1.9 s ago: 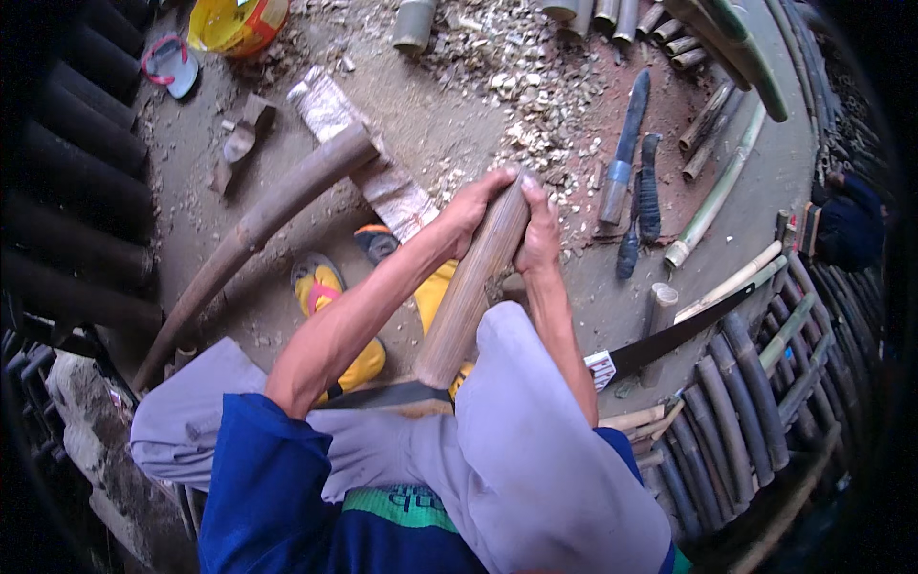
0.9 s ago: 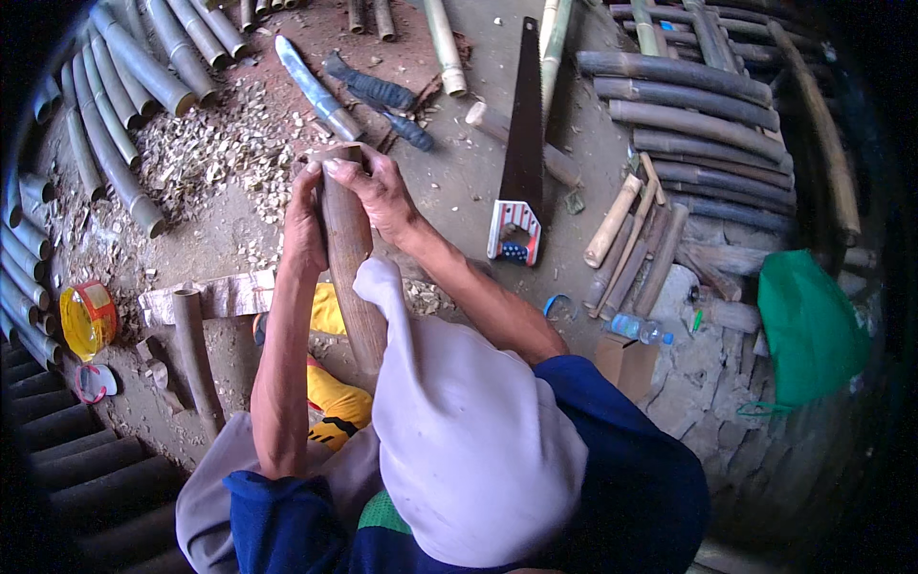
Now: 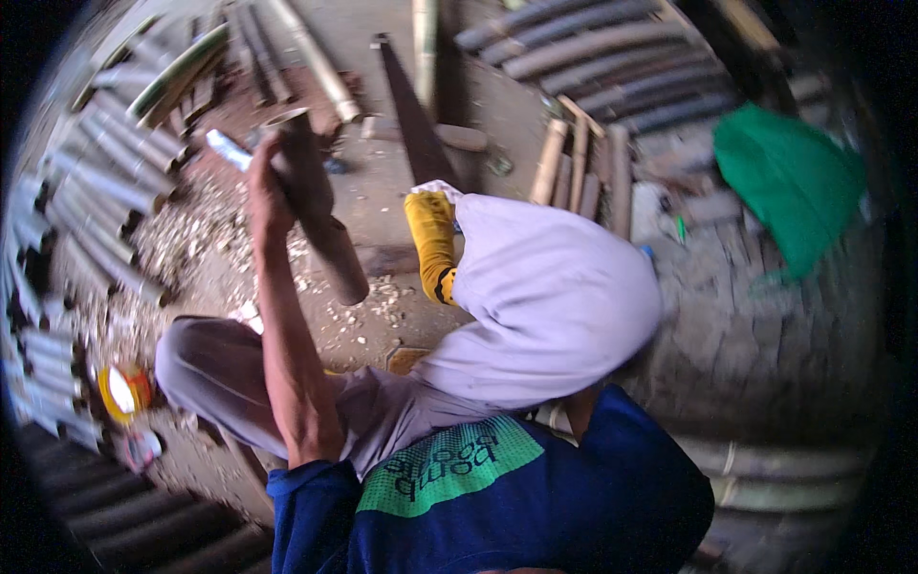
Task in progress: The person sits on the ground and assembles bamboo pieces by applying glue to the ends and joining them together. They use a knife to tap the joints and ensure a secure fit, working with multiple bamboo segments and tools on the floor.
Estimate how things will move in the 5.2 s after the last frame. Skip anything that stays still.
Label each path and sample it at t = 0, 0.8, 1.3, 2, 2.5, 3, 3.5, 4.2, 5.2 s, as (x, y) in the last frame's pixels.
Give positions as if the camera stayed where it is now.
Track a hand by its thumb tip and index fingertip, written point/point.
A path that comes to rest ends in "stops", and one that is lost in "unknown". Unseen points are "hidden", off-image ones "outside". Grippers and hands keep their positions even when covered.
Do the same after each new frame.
short brown bamboo tube: (316, 208) (330, 267) (340, 285) (395, 279) (382, 288) (312, 299) (314, 317) (297, 361) (254, 366)
small white glue bottle: hidden hidden hidden hidden hidden hidden (374, 155) (307, 286) (287, 300)
long brown bamboo pole: (212, 423) (212, 423) (212, 423) (212, 423) (212, 423) (212, 423) (212, 423) (212, 423) (222, 482)
left hand: (266, 139)/(289, 132) (330, 195)/(331, 194) (349, 218)/(341, 217) (377, 209)/(392, 209) (347, 228)/(360, 225) (260, 259)/(269, 244) (242, 288)/(251, 279) (244, 325)/(244, 320) (207, 425)/(179, 424)
right hand: (573, 254)/(583, 242) (780, 243)/(784, 250) (759, 204)/(766, 206) (695, 240)/(699, 237) (706, 260)/(709, 255) (581, 219)/(587, 205) (375, 172)/(378, 115) (291, 279)/(293, 283) (284, 318)/(262, 289)

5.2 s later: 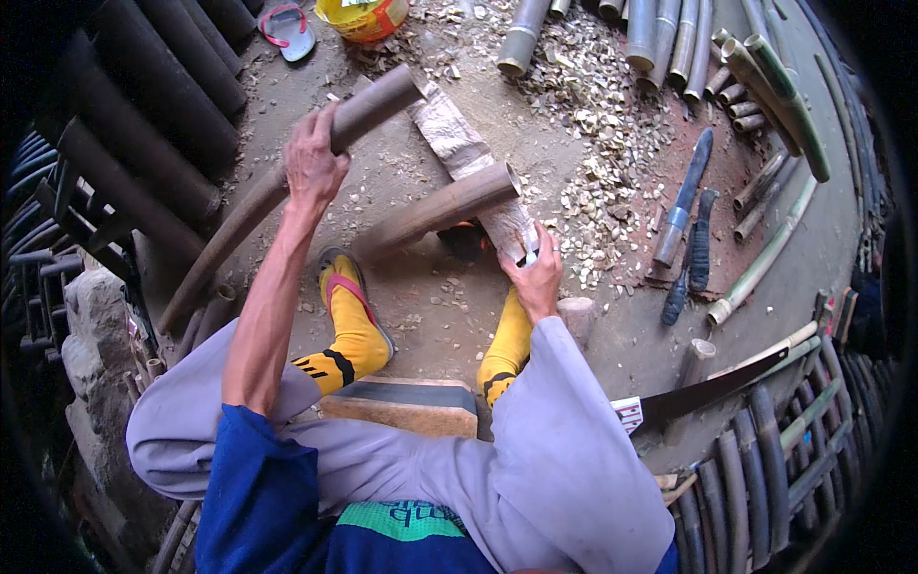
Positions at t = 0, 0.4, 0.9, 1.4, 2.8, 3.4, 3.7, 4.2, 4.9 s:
short brown bamboo tube: (436, 211) (426, 212) (412, 209) (425, 211) (439, 223) stops
small white glue bottle: (526, 260) (524, 258) (535, 267) (528, 259) (552, 231) (538, 218) (537, 215) (540, 216) (532, 219)
left hand: (343, 150)/(335, 106) (480, 211)/(481, 155) (466, 194)/(461, 149) (472, 181)/(458, 153) (493, 209)/(479, 181) stops
right hand: (503, 255)/(538, 223) (503, 258)/(534, 221) (513, 263)/(543, 235) (524, 241)/(523, 218) (537, 230)/(548, 215) (527, 220)/(537, 201) (529, 219)/(537, 199) (529, 221)/(539, 201) (523, 222)/(531, 204)

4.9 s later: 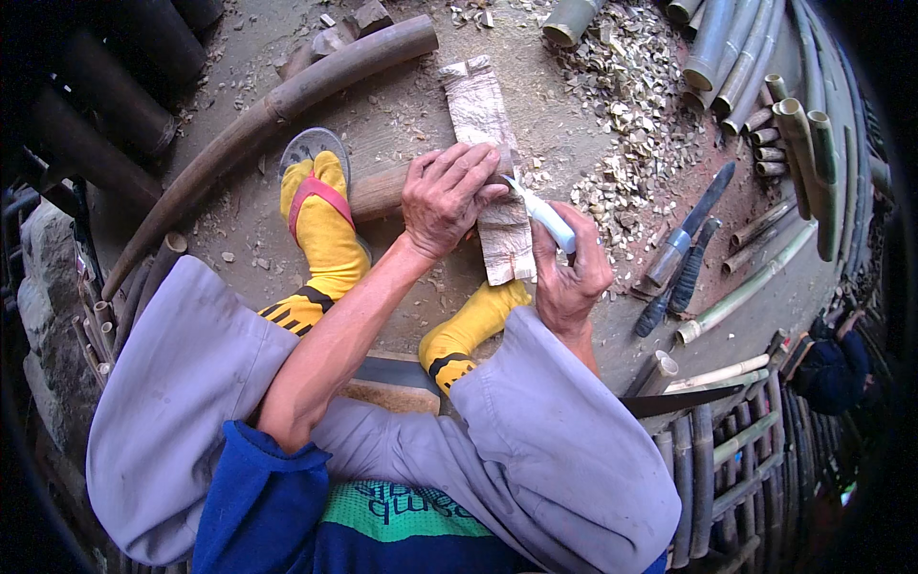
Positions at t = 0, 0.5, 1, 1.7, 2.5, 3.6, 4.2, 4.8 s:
small white glue bottle: (551, 222) (547, 223) (552, 223) (554, 221) (544, 224) (642, 251) (641, 226) (659, 199)
right hand: (538, 222)/(555, 206) (535, 223)/(552, 205) (537, 225)/(557, 207) (541, 225)/(559, 208) (527, 227)/(547, 209) (632, 260)/(638, 235) (628, 228)/(641, 228) (643, 196)/(655, 201)

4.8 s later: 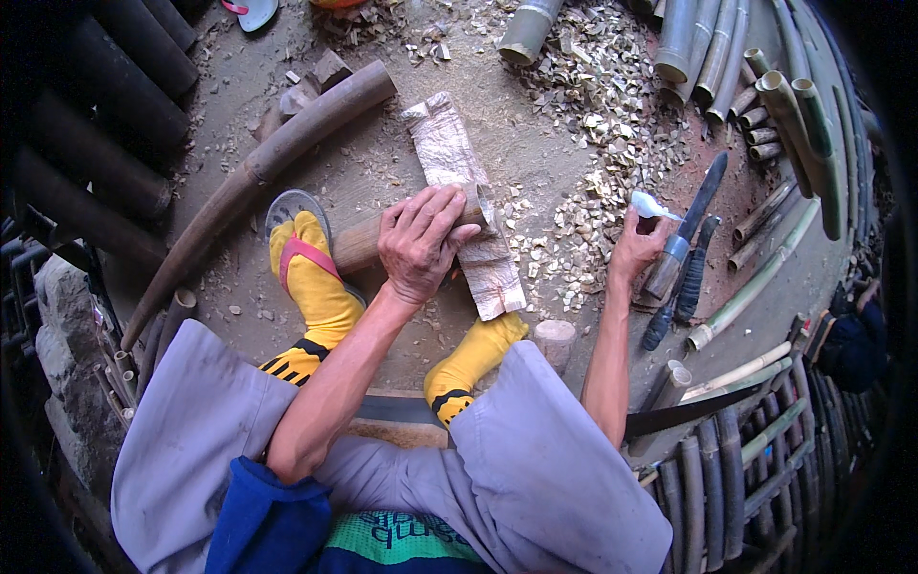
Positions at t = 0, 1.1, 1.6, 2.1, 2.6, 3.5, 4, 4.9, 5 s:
small white glue bottle: (648, 207) (669, 224) stops
left hand: (473, 228)/(462, 197) (469, 228)/(458, 196) (468, 228)/(455, 196) (469, 226)/(460, 197) (469, 227)/(458, 196) (464, 233)/(456, 199) (463, 234)/(454, 198) (446, 235)/(429, 205) (428, 235)/(411, 202)
right hand: (633, 206)/(647, 209) (657, 212)/(652, 219) (608, 222)/(613, 223) (480, 228)/(468, 185) stops

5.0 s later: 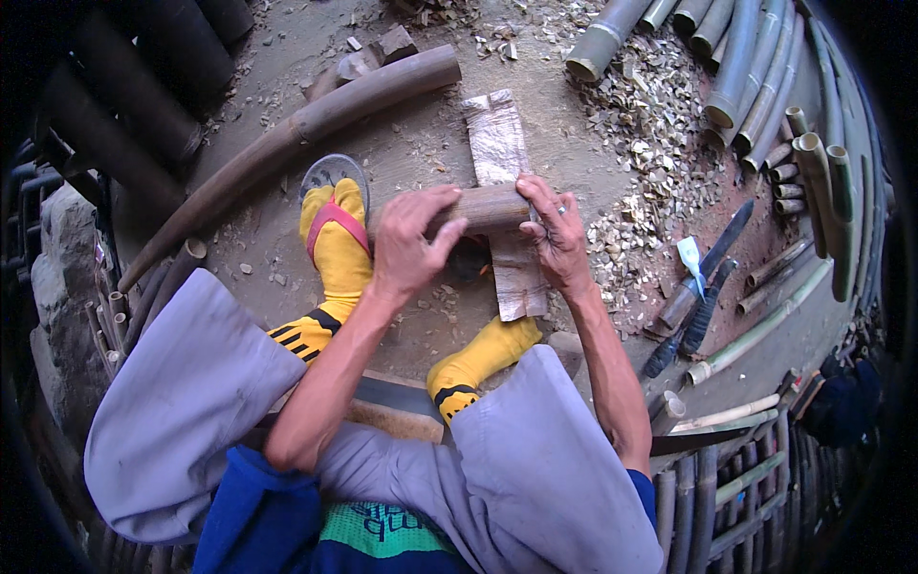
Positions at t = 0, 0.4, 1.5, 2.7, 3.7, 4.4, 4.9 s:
short brown bamboo tube: (448, 218) (448, 219) (445, 220) (447, 220) (457, 205) (484, 216) (448, 204)
left hand: (467, 227)/(455, 192) (467, 223)/(458, 188) (469, 227)/(469, 190) (472, 229)/(475, 191) (496, 153)/(502, 112) (595, 271)/(622, 222) (438, 187)/(445, 139)
right hand: (517, 225)/(520, 184) (516, 227)/(518, 184) (511, 227)/(517, 184) (510, 227)/(516, 185) (496, 217)/(506, 178) (480, 212)/(480, 186) (476, 201)/(486, 167)

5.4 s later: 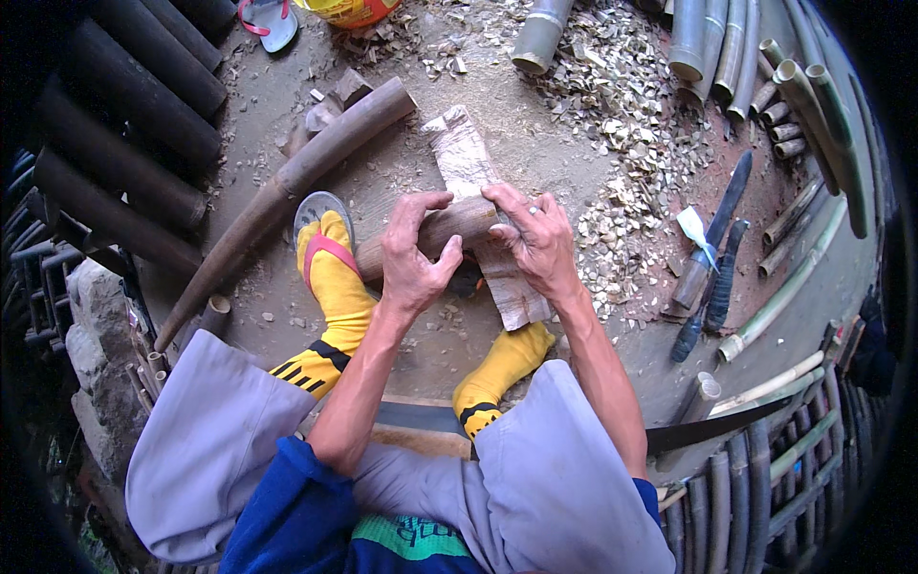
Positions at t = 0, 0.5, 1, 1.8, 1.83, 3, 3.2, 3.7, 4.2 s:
left hand: (454, 239)/(446, 200) (473, 242)/(469, 202) (467, 256)/(480, 223) (453, 244)/(439, 206) (460, 245)/(449, 206) (471, 252)/(451, 204) (466, 256)/(446, 204) (461, 255)/(442, 201) (456, 253)/(430, 207)
right hand: (490, 231)/(489, 192) (495, 232)/(491, 189) (494, 232)/(491, 189) (494, 231)/(491, 190) (494, 232)/(492, 190) (494, 236)/(491, 189) (495, 233)/(498, 184) (668, 230)/(678, 236) (696, 216)/(688, 224)

